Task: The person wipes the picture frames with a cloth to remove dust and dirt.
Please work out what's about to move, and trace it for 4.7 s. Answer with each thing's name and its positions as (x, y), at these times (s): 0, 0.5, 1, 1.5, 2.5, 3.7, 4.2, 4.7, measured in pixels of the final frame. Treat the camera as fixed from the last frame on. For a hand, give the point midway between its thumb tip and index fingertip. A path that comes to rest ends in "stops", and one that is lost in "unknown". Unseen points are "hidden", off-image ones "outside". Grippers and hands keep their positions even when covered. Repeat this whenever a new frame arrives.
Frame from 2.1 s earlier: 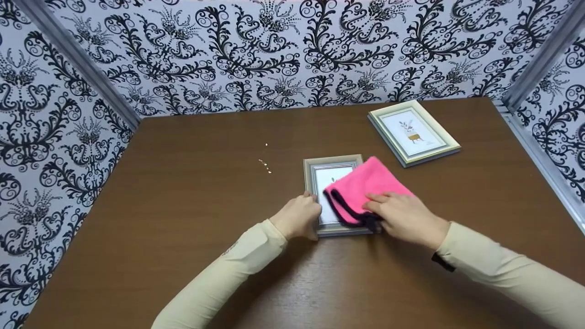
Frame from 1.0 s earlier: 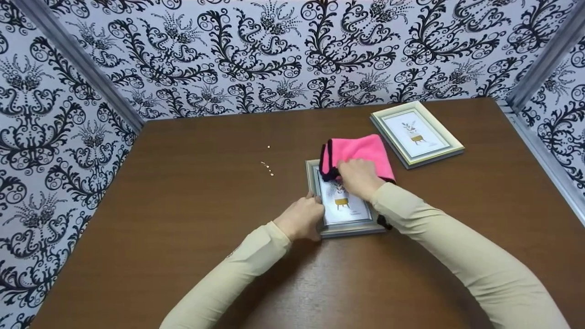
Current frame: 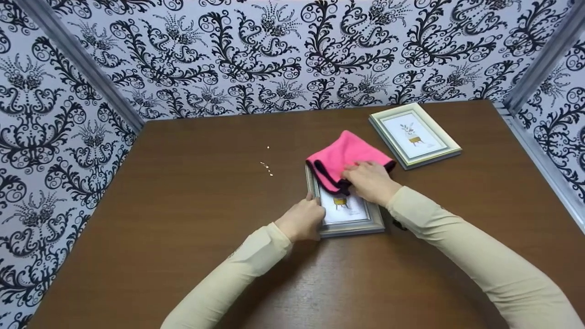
pink cloth with black trim: (349, 163) (361, 170) (331, 170) (347, 167) (324, 173) (367, 178) (331, 184) (347, 182)
right hand: (348, 186) (350, 192) (327, 194) (349, 189) (325, 198) (362, 199) (326, 204) (346, 205)

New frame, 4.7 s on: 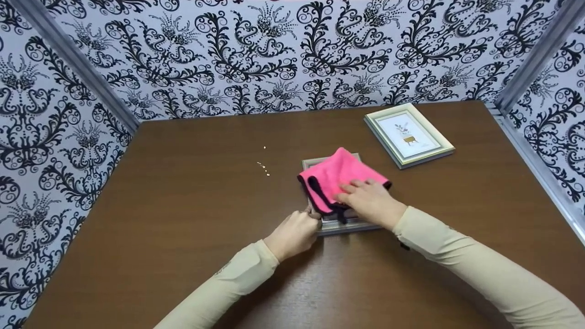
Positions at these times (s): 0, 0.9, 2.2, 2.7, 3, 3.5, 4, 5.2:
pink cloth with black trim: (343, 181) (371, 181) (344, 191) (376, 184) (377, 194) (342, 197) (377, 186) (363, 204)
left hand: (317, 233) (318, 201) (314, 161) (316, 162) stops
right hand: (343, 204) (365, 205) (336, 215) (369, 209) (365, 213) (337, 220) (377, 208) (369, 229)

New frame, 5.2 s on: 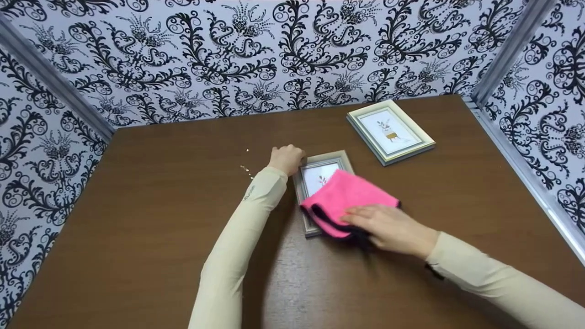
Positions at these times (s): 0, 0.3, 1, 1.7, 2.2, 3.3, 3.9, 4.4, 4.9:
pink cloth with black trim: (348, 204) (370, 203) (317, 228) (383, 224) (362, 228) (379, 227) (315, 238) (328, 222) (319, 196)
right hand: (356, 228) (373, 223) (319, 255) (384, 243) (360, 249) (373, 248) (316, 258) (329, 238) (317, 209)

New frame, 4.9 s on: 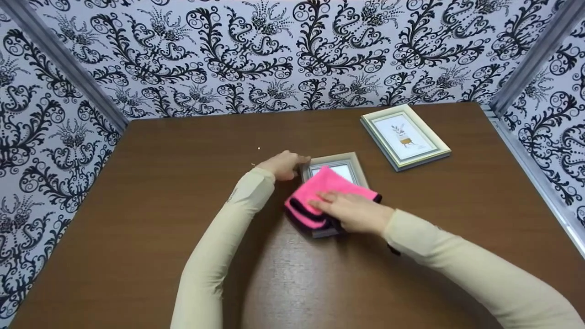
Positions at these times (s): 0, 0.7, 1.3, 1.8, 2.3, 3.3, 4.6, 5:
pink cloth with black trim: (330, 198) (333, 217) (329, 183) (335, 217) (330, 184) (363, 180) (369, 150) (332, 157)
grey-beige picture frame: (336, 194) (338, 193) (340, 194) (338, 194) (339, 194) (340, 193) (339, 203) (343, 205)
left hand: (305, 170) (308, 168) (305, 169) (311, 168) (308, 168) (311, 202) (334, 242) (332, 244)
right hand: (327, 212) (338, 231) (326, 198) (337, 233) (323, 198) (375, 176) (376, 141) (336, 161)

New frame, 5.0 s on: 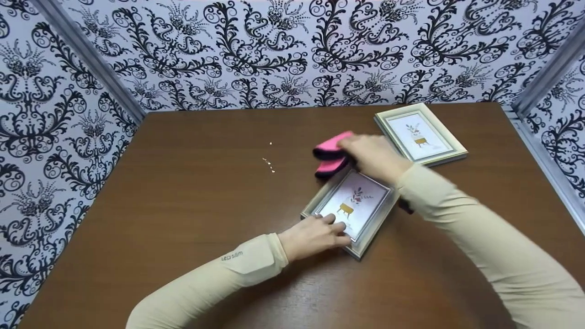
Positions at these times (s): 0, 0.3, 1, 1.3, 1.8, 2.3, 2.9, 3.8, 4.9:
pink cloth with black trim: (344, 154) (344, 162) (306, 190) (335, 162) (319, 179) (324, 172) (364, 149) (322, 192) (343, 158)
right hand: (347, 159) (336, 181) (311, 204) (333, 181) (320, 198) (325, 191) (361, 164) (333, 210) (340, 177)

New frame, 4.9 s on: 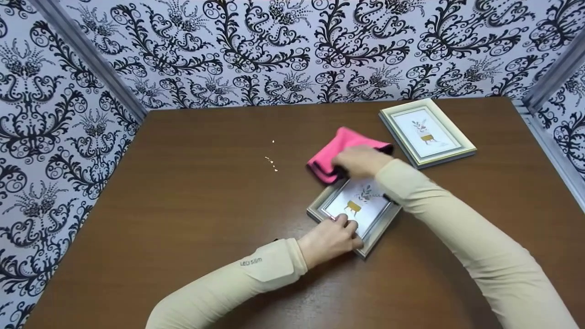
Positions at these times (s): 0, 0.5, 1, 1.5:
pink cloth with black trim: (347, 156) (311, 193) (355, 167) (407, 135)
grey-beige picture frame: (359, 202) (360, 202) (356, 197) (331, 166)
left hand: (352, 240) (354, 241) (349, 232) (336, 197)
right hand: (344, 176) (320, 207) (370, 160) (419, 132)

